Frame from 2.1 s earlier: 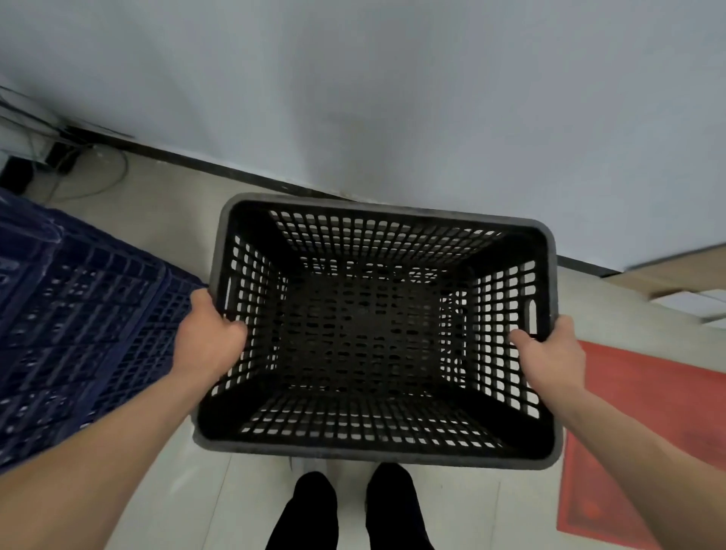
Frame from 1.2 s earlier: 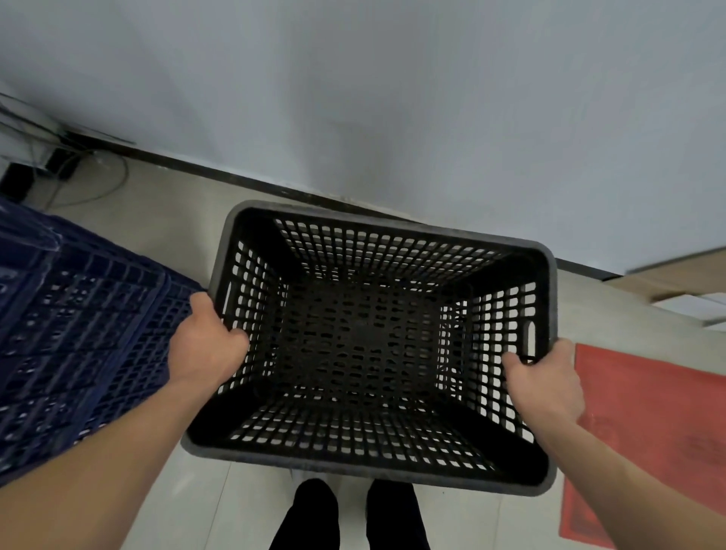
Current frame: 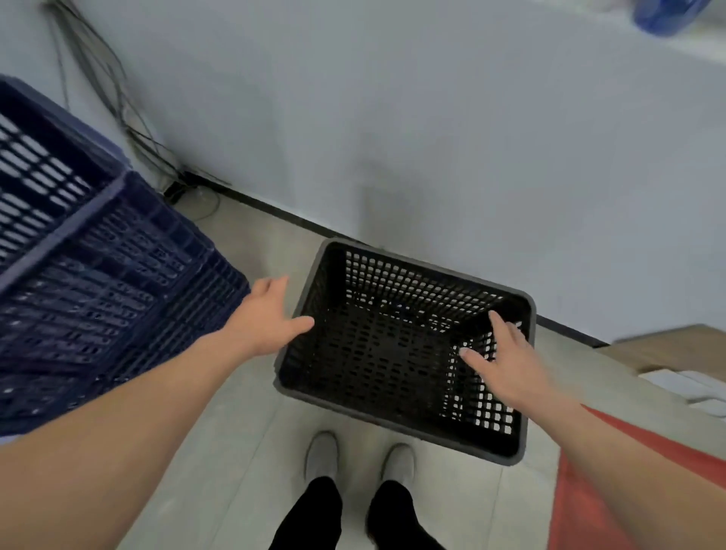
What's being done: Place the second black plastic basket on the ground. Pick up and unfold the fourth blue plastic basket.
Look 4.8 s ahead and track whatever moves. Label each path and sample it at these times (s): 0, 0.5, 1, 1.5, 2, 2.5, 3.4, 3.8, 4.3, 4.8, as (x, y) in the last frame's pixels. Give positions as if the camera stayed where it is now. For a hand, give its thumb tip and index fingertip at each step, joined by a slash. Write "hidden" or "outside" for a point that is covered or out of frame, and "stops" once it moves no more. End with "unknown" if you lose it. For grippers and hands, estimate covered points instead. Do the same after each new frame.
left hand: (312, 318)/(283, 275) (173, 362)/(104, 281) outside unknown
right hand: (459, 344)/(492, 312) (387, 302)/(404, 237) (134, 449)/(139, 268) unknown

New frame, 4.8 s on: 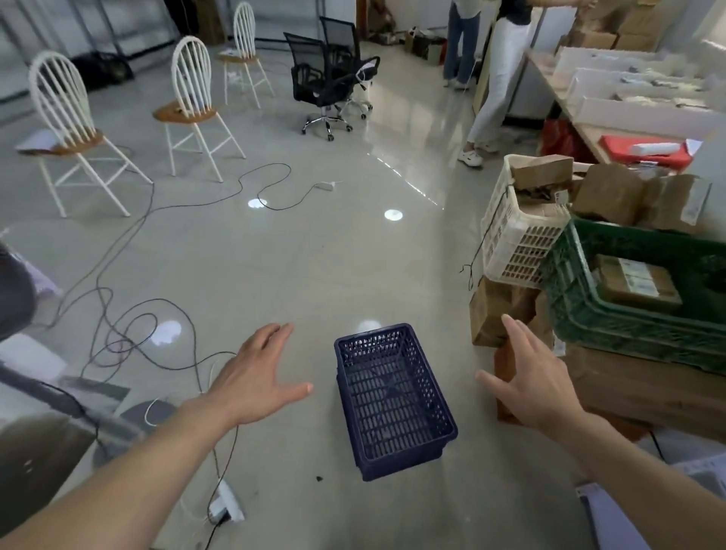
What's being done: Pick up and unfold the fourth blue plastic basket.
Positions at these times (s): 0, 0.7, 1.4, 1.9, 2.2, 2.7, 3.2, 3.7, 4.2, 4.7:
blue plastic basket with red sticker: (392, 397) (392, 397) (392, 397) (390, 390) (389, 390) (373, 313) (375, 338) (375, 339) (375, 340) (396, 360)
left hand: (312, 382)/(289, 319) (316, 308)/(301, 277) (350, 347)/(330, 335) (360, 359)/(348, 357) (350, 359)/(350, 363) (320, 301)/(335, 314) (329, 339)/(341, 345) (342, 316)/(336, 322) (355, 342)/(339, 338) (365, 383)/(361, 377)
right hand: (472, 365)/(507, 309) (424, 303)/(451, 270) (400, 334)/(412, 320) (405, 348)/(418, 342) (408, 343)/(415, 346) (424, 300)/(413, 316) (414, 322)/(403, 339) (405, 315)/(412, 323) (417, 303)/(423, 318) (427, 357)/(430, 349)

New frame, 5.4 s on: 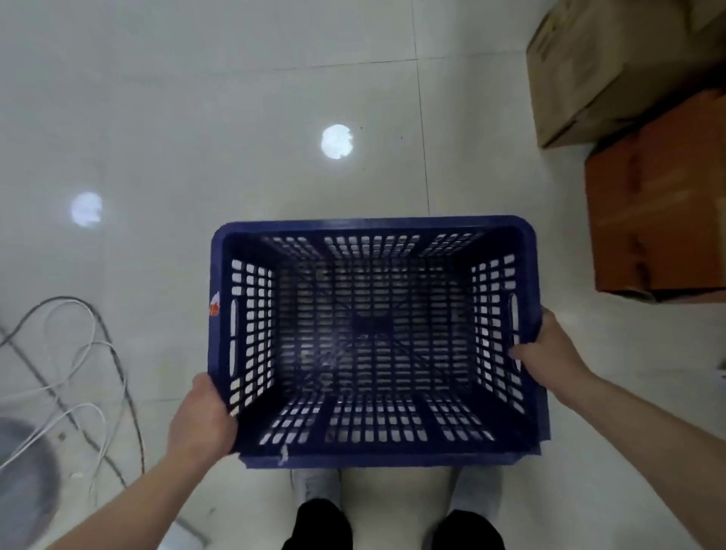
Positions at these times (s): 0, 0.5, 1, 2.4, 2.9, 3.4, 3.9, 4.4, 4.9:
blue plastic basket with red sticker: (374, 340) (374, 355) (363, 356) (434, 536) hidden hidden hidden hidden hidden
left hand: (213, 418)/(211, 397) (241, 393)/(229, 385) (197, 379)/(196, 366) unknown
right hand: (510, 355)/(521, 309) (480, 323)/(509, 285) (532, 291)/(530, 292) outside unknown

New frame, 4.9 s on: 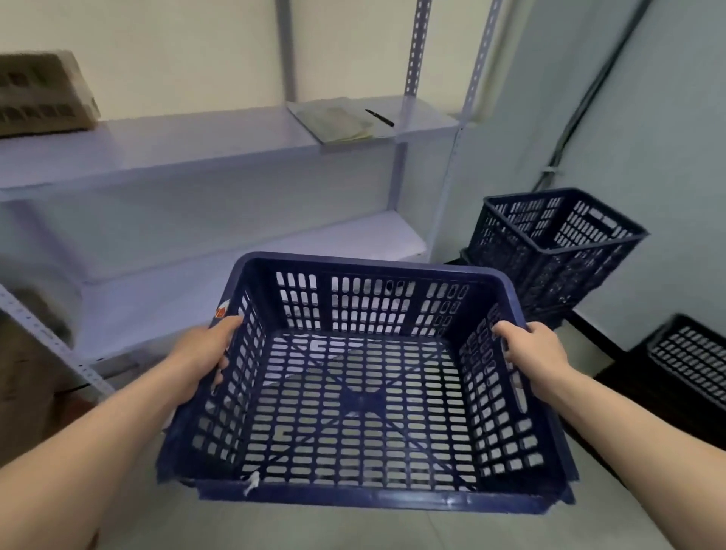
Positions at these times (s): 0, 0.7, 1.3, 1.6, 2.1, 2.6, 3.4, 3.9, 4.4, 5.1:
blue plastic basket with red sticker: (365, 388) (543, 369) (660, 363) (716, 361) outside outside outside outside outside outside
left hand: (241, 315)/(237, 350) (446, 275)/(437, 300) (567, 269)/(548, 285) (624, 267)/(603, 280) (711, 279)/(685, 292) outside/(712, 305) outside outside outside outside
right hand: (495, 324)/(503, 337) (691, 354)/(691, 370) outside outside outside outside outside outside outside outside

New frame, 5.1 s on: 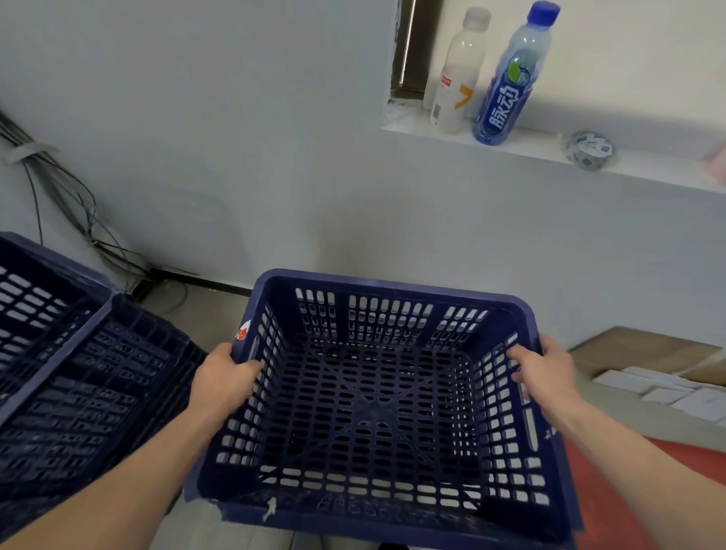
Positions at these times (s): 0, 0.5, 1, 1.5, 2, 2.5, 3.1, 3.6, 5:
blue plastic basket with red sticker: (380, 408) (383, 400) (385, 374) (387, 376) (385, 374) (383, 371) (386, 373) (383, 382) (383, 391)
left hand: (254, 366)/(248, 359) (260, 366)/(257, 363) (266, 337)/(265, 337) (264, 343)/(264, 338) (266, 336)/(260, 331) (268, 340)/(261, 336) (270, 341)/(259, 335) (255, 373)/(237, 365) (240, 382)/(234, 364)
right hand: (510, 349)/(510, 343) (509, 365)/(523, 349) (505, 330)/(509, 326) (513, 330)/(512, 327) (514, 327)/(513, 318) (497, 341)/(514, 326) (493, 356)/(518, 333) (495, 354)/(513, 326) (531, 382)/(538, 350)

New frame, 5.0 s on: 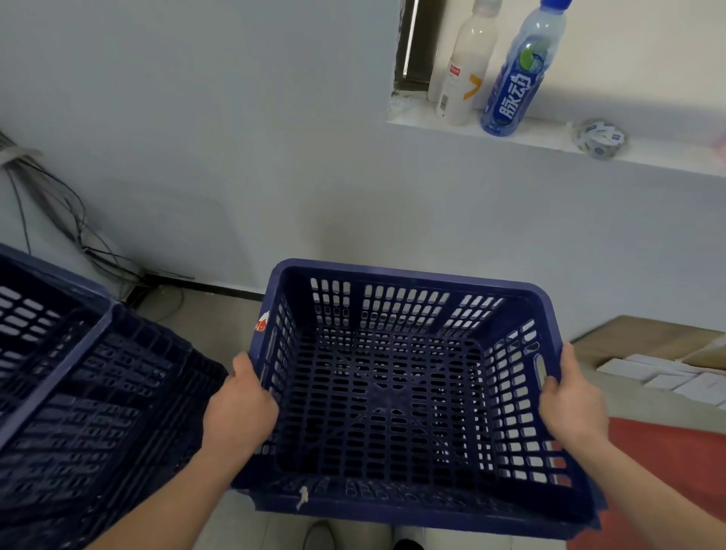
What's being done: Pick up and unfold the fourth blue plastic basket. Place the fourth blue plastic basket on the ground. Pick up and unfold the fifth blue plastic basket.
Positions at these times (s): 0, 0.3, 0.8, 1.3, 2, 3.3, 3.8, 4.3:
blue plastic basket with red sticker: (403, 395) (402, 395) (397, 404) (397, 342) stops
blue plastic basket: (51, 352) (51, 352) (51, 352) (51, 352) (51, 352) (106, 392) (104, 410) (141, 387)
left hand: (253, 393)/(245, 374) (255, 388)/(250, 376) (274, 430)/(235, 371) (206, 495)/(135, 440) outside outside outside outside
right hand: (554, 379)/(559, 345) (539, 395)/(551, 358) (513, 418)/(549, 362) (415, 384)/(436, 311) (199, 420)/(207, 343) (78, 307)/(48, 262) (96, 312)/(65, 276) (132, 336)/(107, 292)

